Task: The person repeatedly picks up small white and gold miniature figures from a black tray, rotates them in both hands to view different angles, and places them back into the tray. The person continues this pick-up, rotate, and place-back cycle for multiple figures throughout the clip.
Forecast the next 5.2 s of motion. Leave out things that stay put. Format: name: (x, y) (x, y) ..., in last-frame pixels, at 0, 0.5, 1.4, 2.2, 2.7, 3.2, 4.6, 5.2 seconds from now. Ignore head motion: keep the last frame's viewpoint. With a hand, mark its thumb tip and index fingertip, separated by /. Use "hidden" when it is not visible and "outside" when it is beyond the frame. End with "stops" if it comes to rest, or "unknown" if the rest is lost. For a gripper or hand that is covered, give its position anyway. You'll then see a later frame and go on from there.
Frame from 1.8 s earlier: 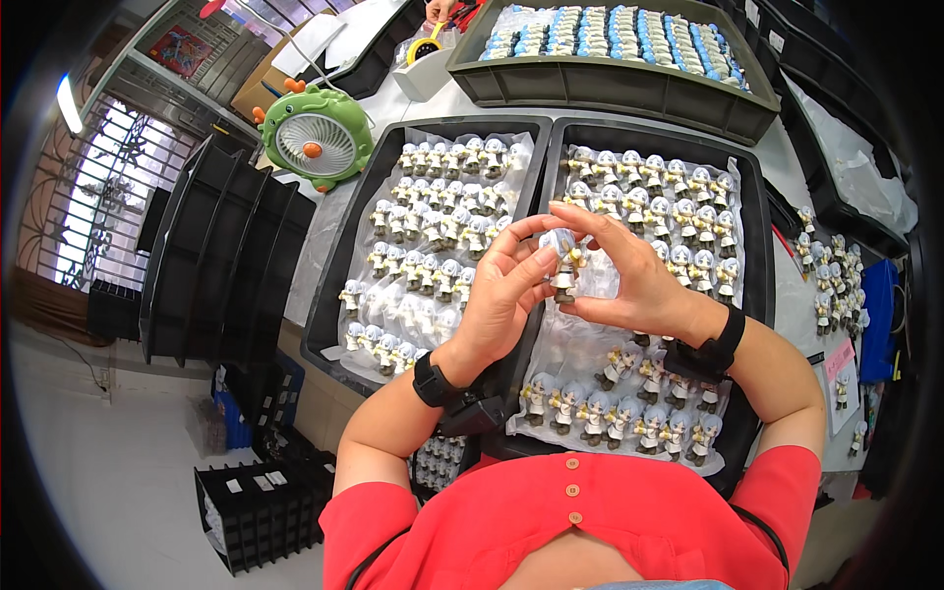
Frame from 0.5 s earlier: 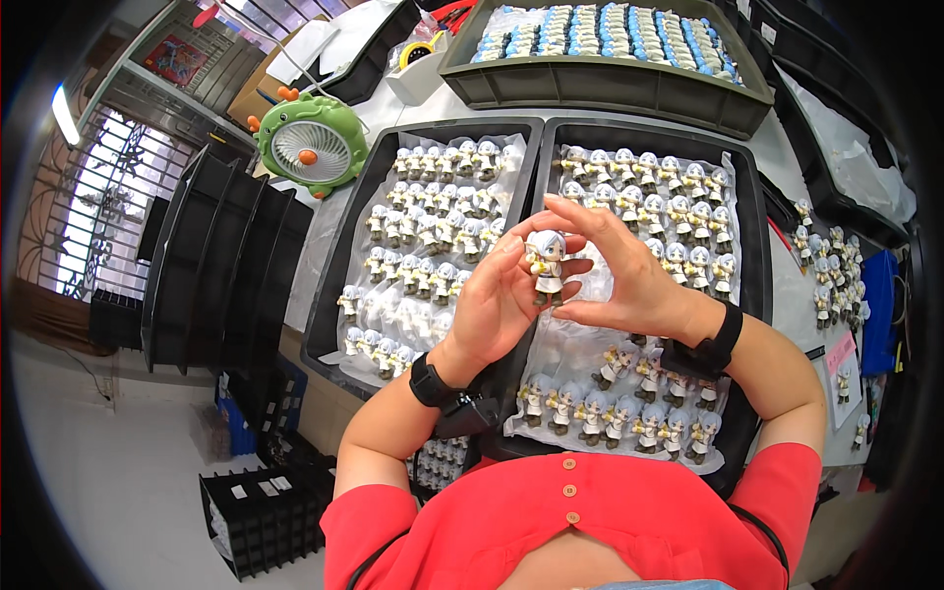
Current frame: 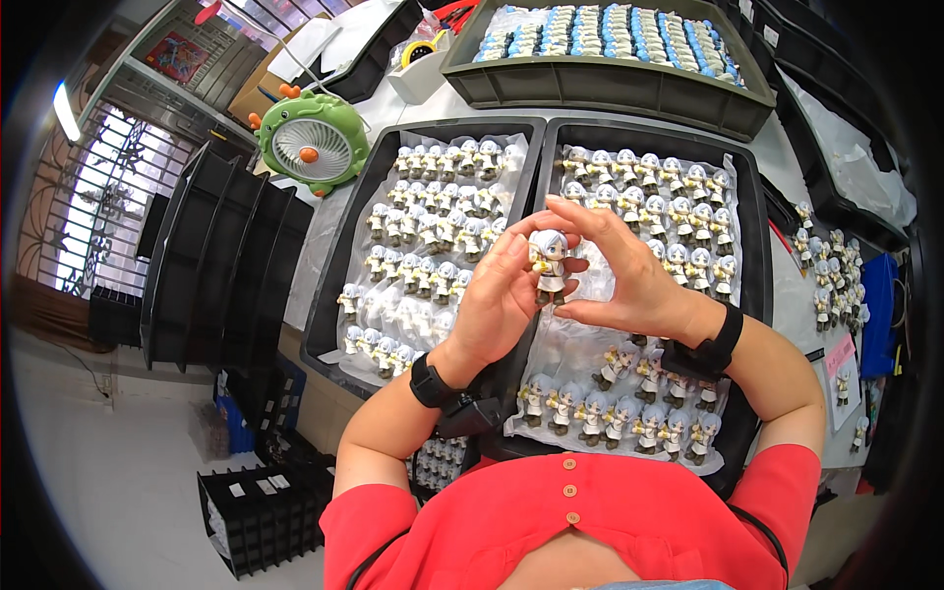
white and gold miniature figure: (550, 265) (550, 263) (541, 275) (358, 288) (369, 294) hidden (355, 307) (355, 307)
white and gold miniature figure: (612, 366) (612, 366) (612, 366) (612, 366) (612, 366) (612, 366) (550, 262) (550, 266)
left hand: (522, 236)/(556, 216) (528, 240)/(553, 214) (581, 261)/(578, 220) (373, 292)/(357, 278) (376, 303)/(366, 279) (428, 305)/(421, 270) (529, 254)/(554, 215) (528, 254)/(557, 220)
right hand: (571, 305)/(551, 200) (571, 305)/(554, 198) (579, 301)/(569, 191) (581, 280)/(569, 176) (581, 275)/(567, 178) (575, 261)/(556, 191) (565, 312)/(556, 205) (567, 310)/(550, 225)

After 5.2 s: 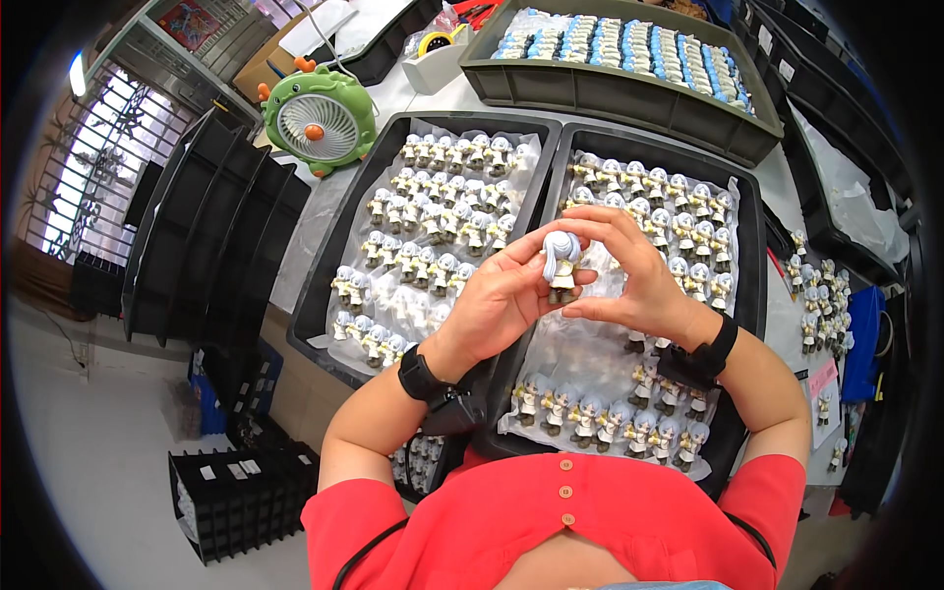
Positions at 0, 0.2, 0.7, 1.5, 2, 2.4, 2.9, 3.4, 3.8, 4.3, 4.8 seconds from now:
white and gold miniature figure: (561, 265) (561, 266) (557, 257) (552, 244) (553, 244) (553, 244) (555, 244) stops
left hand: (541, 252)/(570, 222) (540, 251)/(571, 223) (539, 248)/(549, 225) (527, 241)/(536, 203) (521, 239)/(538, 204) (528, 242)/(538, 203) (531, 245)/(538, 205) (542, 255)/(544, 206) (543, 254)/(545, 206) (535, 245)/(545, 208) (532, 243)/(546, 209)
right hand: (572, 311)/(565, 226) (572, 311)/(565, 226) (571, 299)/(569, 216) (580, 281)/(569, 216) (582, 274)/(564, 213) (581, 275)/(564, 215) (581, 275)/(564, 214) (582, 275)/(565, 212) (581, 279)/(564, 217) (576, 290)/(563, 221) (575, 291)/(562, 222)

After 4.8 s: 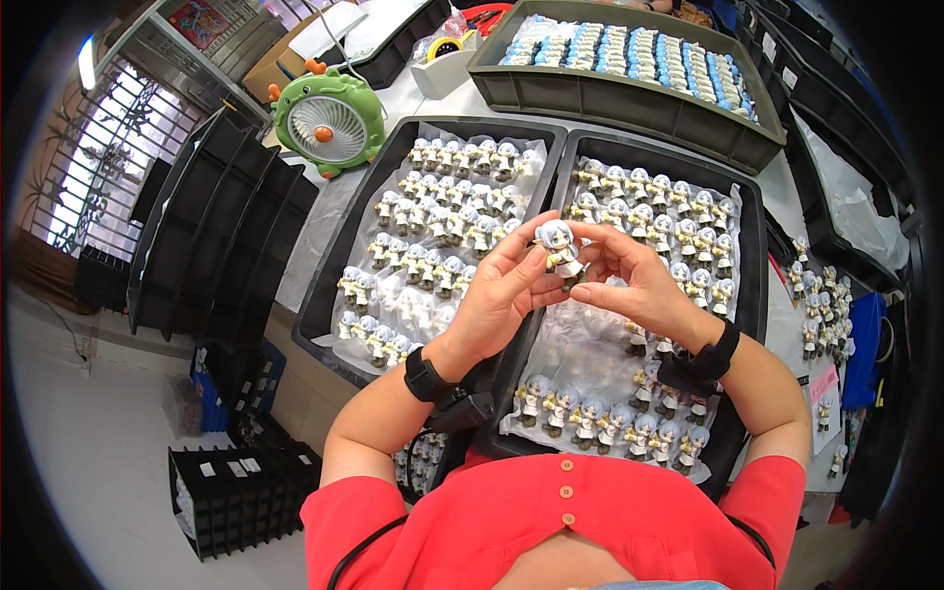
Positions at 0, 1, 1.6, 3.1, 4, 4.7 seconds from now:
white and gold miniature figure: (561, 254) (564, 253) (572, 263) (382, 279) hidden (381, 295)
white and gold miniature figure: hidden hidden hidden hidden (627, 276) (590, 283)
left hand: (537, 246)/(551, 213) (531, 244)/(548, 213) (542, 249)/(562, 222) (394, 289)/(380, 266) (452, 284)/(449, 251) (566, 261)/(572, 233)
right hand: (578, 293)/(567, 226) (577, 299)/(569, 223) (575, 307)/(569, 223) (590, 277)/(577, 228) (630, 324)/(622, 290) (595, 314)/(567, 227)

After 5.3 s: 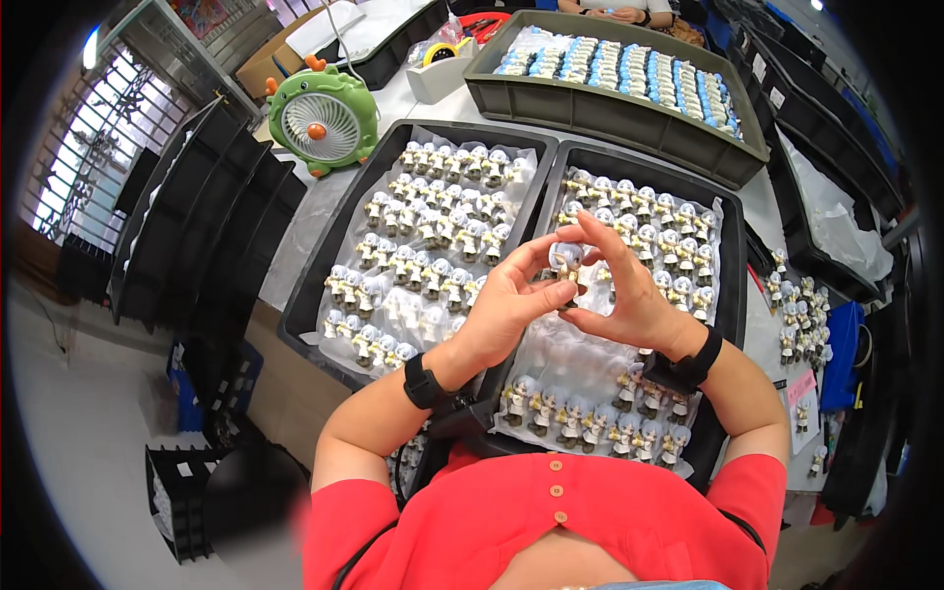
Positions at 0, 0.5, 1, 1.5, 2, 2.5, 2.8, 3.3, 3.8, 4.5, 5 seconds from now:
white and gold miniature figure: (565, 273) (560, 274) (559, 270) (566, 274) (557, 282) (555, 278) (554, 279) (563, 283) (563, 265) (559, 268) (435, 272)
left hand: (571, 281)/(571, 235) (572, 289)/(560, 233) (551, 264)/(563, 230) (542, 259)/(565, 243) (537, 249)/(583, 250) (531, 246)/(580, 246) (532, 244)/(580, 246) (539, 248)/(574, 239) (540, 262)/(542, 234) (564, 284)/(549, 237) (449, 286)/(441, 254)

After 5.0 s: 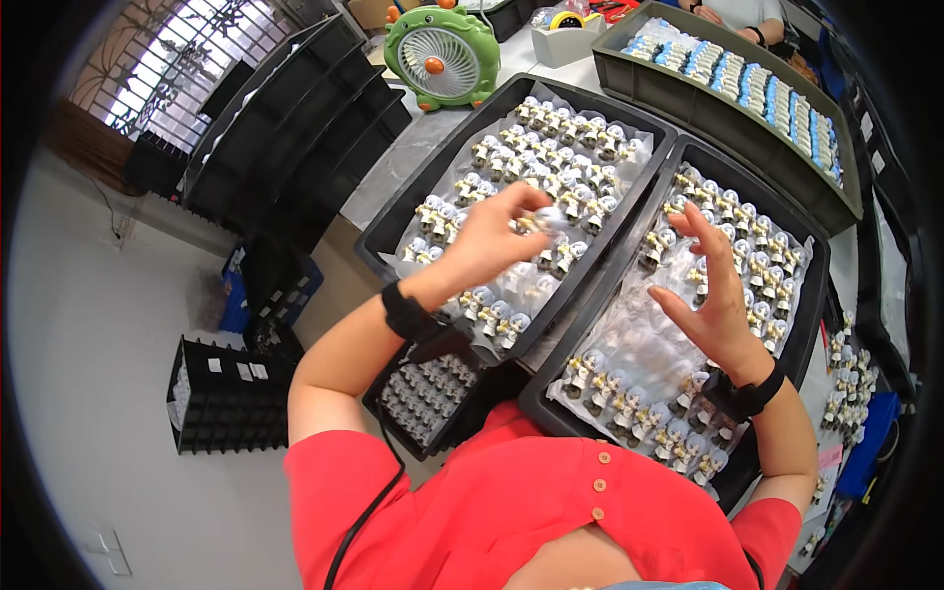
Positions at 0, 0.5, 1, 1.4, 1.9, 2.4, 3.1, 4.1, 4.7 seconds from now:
white and gold miniature figure: (537, 223) (475, 235) stops
white and gold miniature figure: hidden hidden hidden (715, 348) (719, 347) (682, 290) (652, 257) stops
left hand: (547, 240)/(546, 208) (471, 243)/(478, 220) (474, 244)/(474, 214) (606, 305)/(622, 272) (665, 307)/(676, 294) (652, 251)/(675, 252) (639, 241)/(653, 225) (643, 251)/(651, 229) (637, 235)/(654, 222)
right hand: (661, 290)/(686, 205) (666, 281)/(692, 198) (674, 275)/(691, 197) (722, 365)/(719, 331) (730, 372)/(725, 332) (692, 308)/(697, 263) (643, 290)/(658, 212) (641, 295)/(659, 223) (639, 294)/(658, 223)

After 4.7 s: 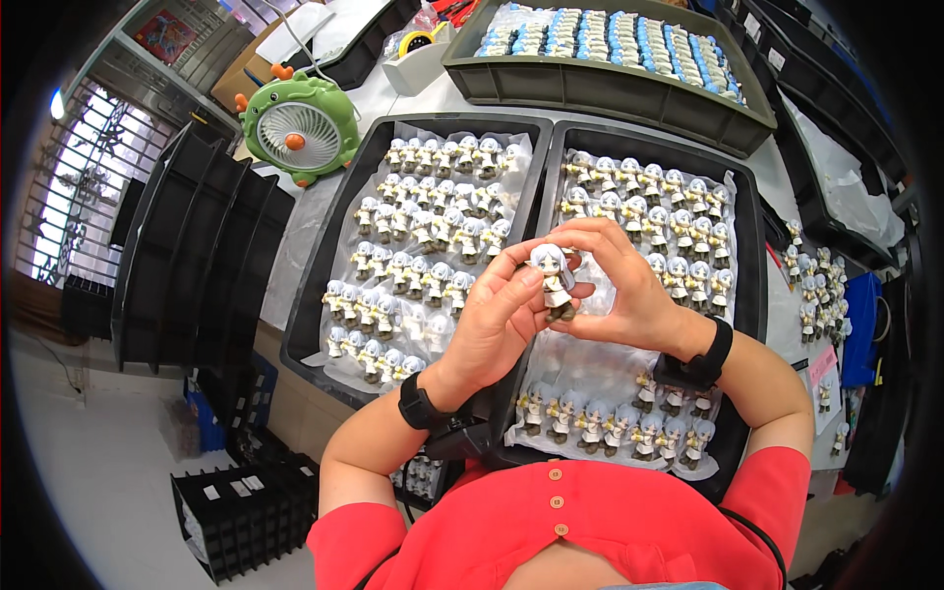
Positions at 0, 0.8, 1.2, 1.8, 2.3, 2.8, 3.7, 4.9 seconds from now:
white and gold miniature figure: (553, 280) (549, 293) (550, 289) (552, 287) (549, 295) (529, 291) (408, 316) (398, 329)
left hand: (534, 267)/(551, 238) (557, 291)/(571, 248) (531, 264)/(573, 248) (526, 254)/(572, 242) (513, 247)/(569, 249) (527, 277)/(544, 232) (414, 323)/(420, 300) (591, 312)/(598, 267)
right hand: (559, 320)/(554, 244) (556, 332)/(549, 255) (554, 341)/(548, 249) (558, 337)/(548, 246) (554, 341)/(550, 259) (569, 326)/(556, 243) (574, 295)/(556, 251) (623, 316)/(614, 285)

